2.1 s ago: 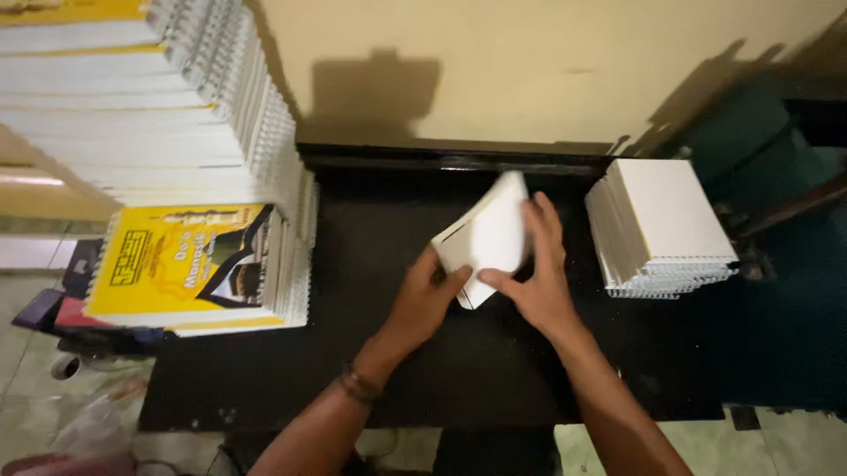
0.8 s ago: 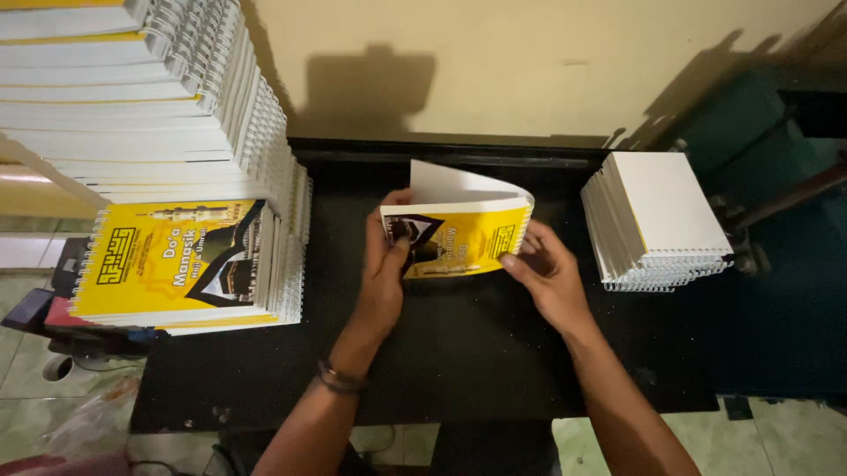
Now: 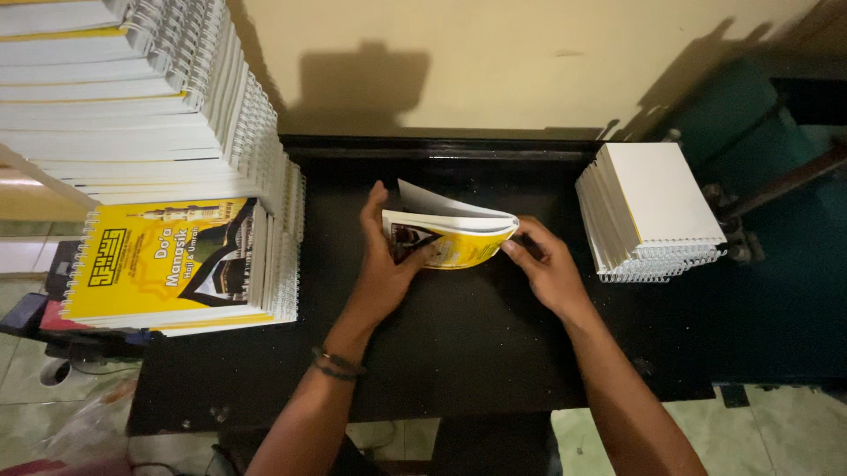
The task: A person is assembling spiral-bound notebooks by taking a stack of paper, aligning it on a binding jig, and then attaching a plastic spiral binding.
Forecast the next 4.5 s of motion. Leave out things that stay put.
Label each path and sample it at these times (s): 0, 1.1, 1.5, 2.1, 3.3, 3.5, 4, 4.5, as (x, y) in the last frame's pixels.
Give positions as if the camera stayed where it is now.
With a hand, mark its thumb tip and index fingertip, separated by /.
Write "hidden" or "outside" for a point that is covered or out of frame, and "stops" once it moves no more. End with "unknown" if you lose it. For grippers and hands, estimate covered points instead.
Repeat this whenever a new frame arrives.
spiral notebook with yellow cover: (450, 235) (458, 239) (455, 238) (455, 239) (408, 258) (264, 253) (165, 245) (140, 255)
left hand: (433, 246)/(393, 198) (426, 248)/(413, 217) (423, 249)/(412, 223) (432, 249)/(419, 224) (341, 293)/(333, 252) (182, 300)/(161, 258) (73, 265)/(57, 248) (43, 335)/(11, 308)
right hand: (499, 243)/(500, 231) (507, 244)/(509, 231) (622, 426)/(640, 360) unknown

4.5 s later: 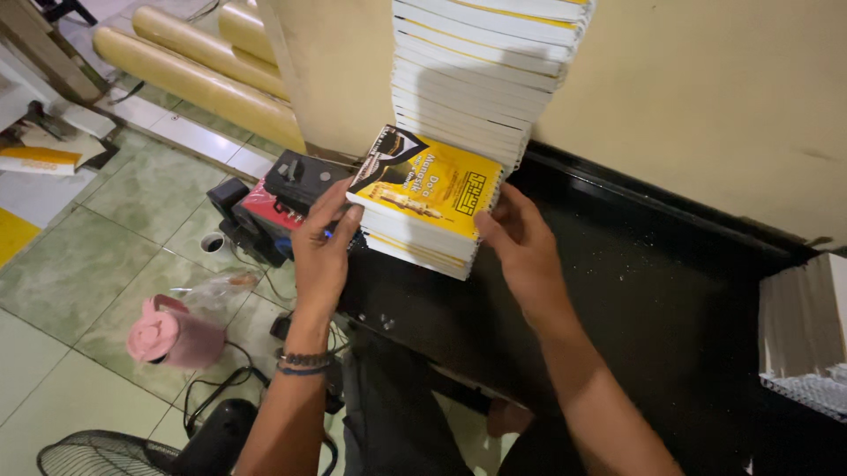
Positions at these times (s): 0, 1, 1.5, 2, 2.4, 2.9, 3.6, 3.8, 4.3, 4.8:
spiral notebook with yellow cover: (839, 307) (839, 307) (839, 307) outside (827, 420) (620, 385) (636, 361) (638, 372) (643, 371) (639, 340)
left hand: (359, 207)/(351, 181) (360, 208)/(351, 191) (530, 318)/(543, 308) (545, 326)/(556, 315) (570, 328)/(585, 319) (648, 386)/(646, 360) (654, 364)/(663, 341) (671, 374)/(683, 345) (663, 372)/(680, 356) (606, 351)/(605, 314)
right hand: (473, 210)/(494, 187) (496, 215)/(516, 189) outside outside outside (681, 395)/(675, 381) (709, 384)/(699, 353) (701, 386)/(700, 352) (697, 396)/(694, 345) (705, 298)/(696, 286)

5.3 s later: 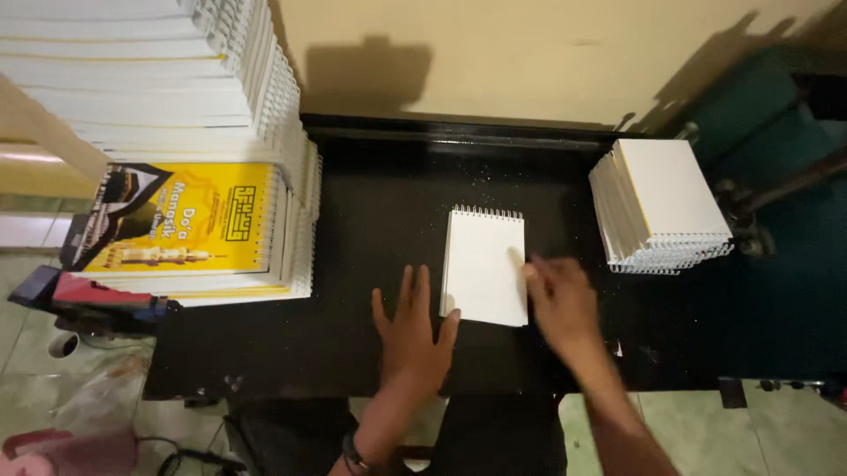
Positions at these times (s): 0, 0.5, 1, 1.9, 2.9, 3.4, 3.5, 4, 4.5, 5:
spiral notebook with yellow cover: (484, 267) (475, 254) (479, 189) (478, 190) (480, 194) (479, 191) (481, 190) (480, 193) (478, 197) (489, 233)
left hand: (453, 309)/(425, 267) (465, 304)/(436, 239) (475, 238)/(442, 179) (472, 234)/(440, 184) (469, 235)/(443, 192) (470, 234)/(442, 189) (471, 234)/(442, 188) (471, 234)/(441, 188) (467, 227)/(434, 186) (459, 207)/(445, 184)
right hand: (527, 269)/(532, 254) (484, 312)/(514, 257) (488, 243)/(513, 197) (492, 240)/(514, 197) (492, 240)/(514, 198) (492, 238)/(514, 195) (493, 239)/(516, 197) (493, 240)/(514, 194) (499, 235)/(513, 210) (526, 218)/(546, 185)

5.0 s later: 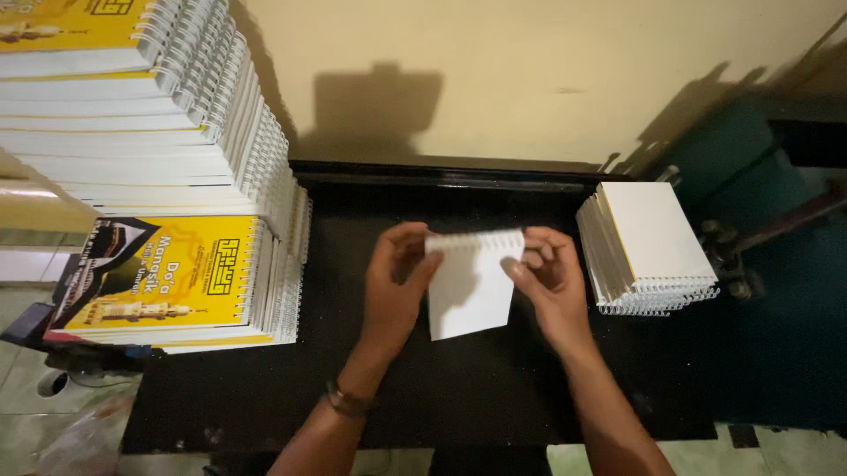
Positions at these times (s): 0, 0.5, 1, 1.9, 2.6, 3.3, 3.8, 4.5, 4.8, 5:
spiral notebook with yellow cover: (472, 280) (480, 298) (478, 258) (416, 234) (456, 263) (462, 260) (453, 286) (152, 262) stops
left hand: (441, 256)/(428, 233) (461, 284)/(461, 263) (483, 331)/(480, 252) (391, 254)/(380, 228) (441, 268)/(393, 214) (428, 267)/(422, 244) (397, 310)/(400, 276) (61, 271)/(39, 249) (7, 313)/(20, 284) (72, 329)/(48, 301)
right hand: (508, 265)/(528, 231) (524, 278)/(521, 262) (504, 262)/(495, 245) (558, 247)/(561, 235) (497, 278)/(504, 247) (501, 271)/(503, 253) (504, 280)/(502, 257) (215, 245)/(226, 217) stops

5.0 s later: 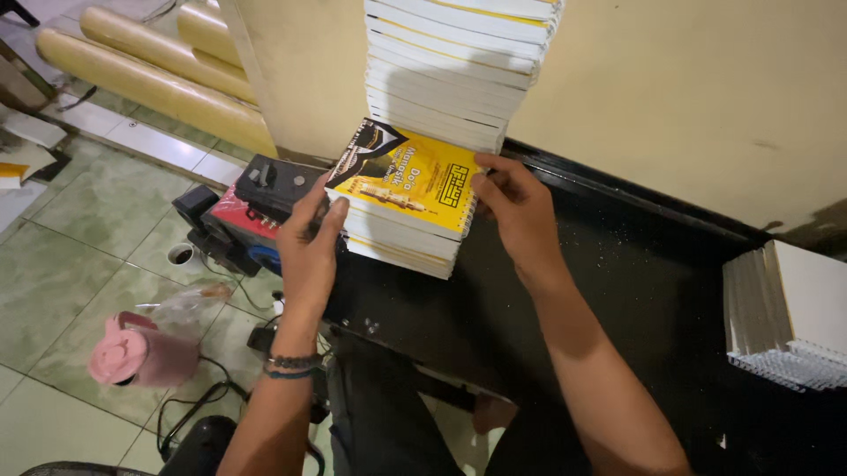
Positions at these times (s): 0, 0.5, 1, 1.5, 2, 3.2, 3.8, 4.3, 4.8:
spiral notebook with white outer page: (813, 295) (813, 295) (813, 295) (813, 295) (813, 295) outside (638, 373) (640, 381) (634, 364)
left hand: (342, 204)/(328, 178) (348, 203)/(327, 176) (348, 205)/(329, 177) (350, 205)/(334, 175) (338, 242)/(325, 220) (546, 342)/(554, 325) (665, 375)/(661, 350) (642, 375)/(647, 359) (604, 363)/(597, 334)
right hand: (473, 177)/(474, 159) (456, 230)/(461, 190) (455, 233)/(453, 218) (464, 227)/(489, 179) (500, 271)/(526, 222) outside (675, 391)/(672, 343) (688, 399)/(689, 367) (684, 369)/(686, 340)

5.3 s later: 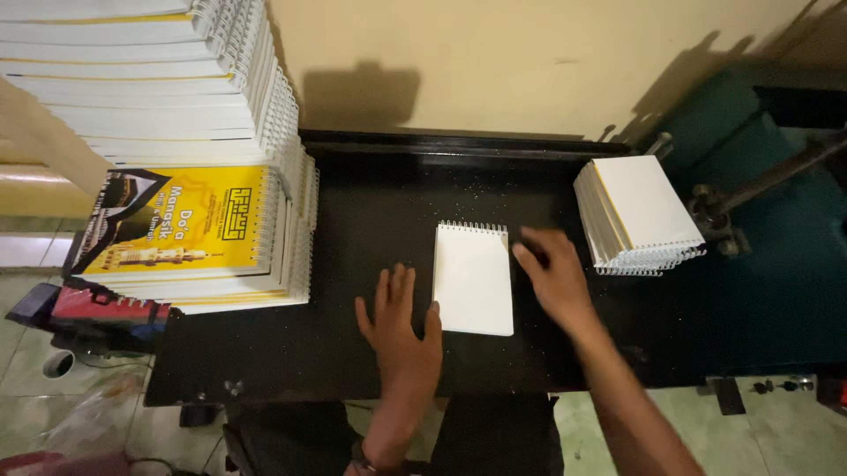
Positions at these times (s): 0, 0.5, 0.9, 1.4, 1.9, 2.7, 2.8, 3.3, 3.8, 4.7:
spiral notebook with white outer page: (474, 279) (465, 278) (468, 240) (468, 204) stops
left hand: (437, 304)/(413, 269) (461, 332)/(421, 279) (455, 291)/(434, 231) (463, 244)/(434, 194) (458, 241)/(431, 194) stops
right hand: (515, 251)/(518, 233) (489, 326)/(506, 282) (474, 294)/(501, 242) (476, 251)/(501, 208) stops

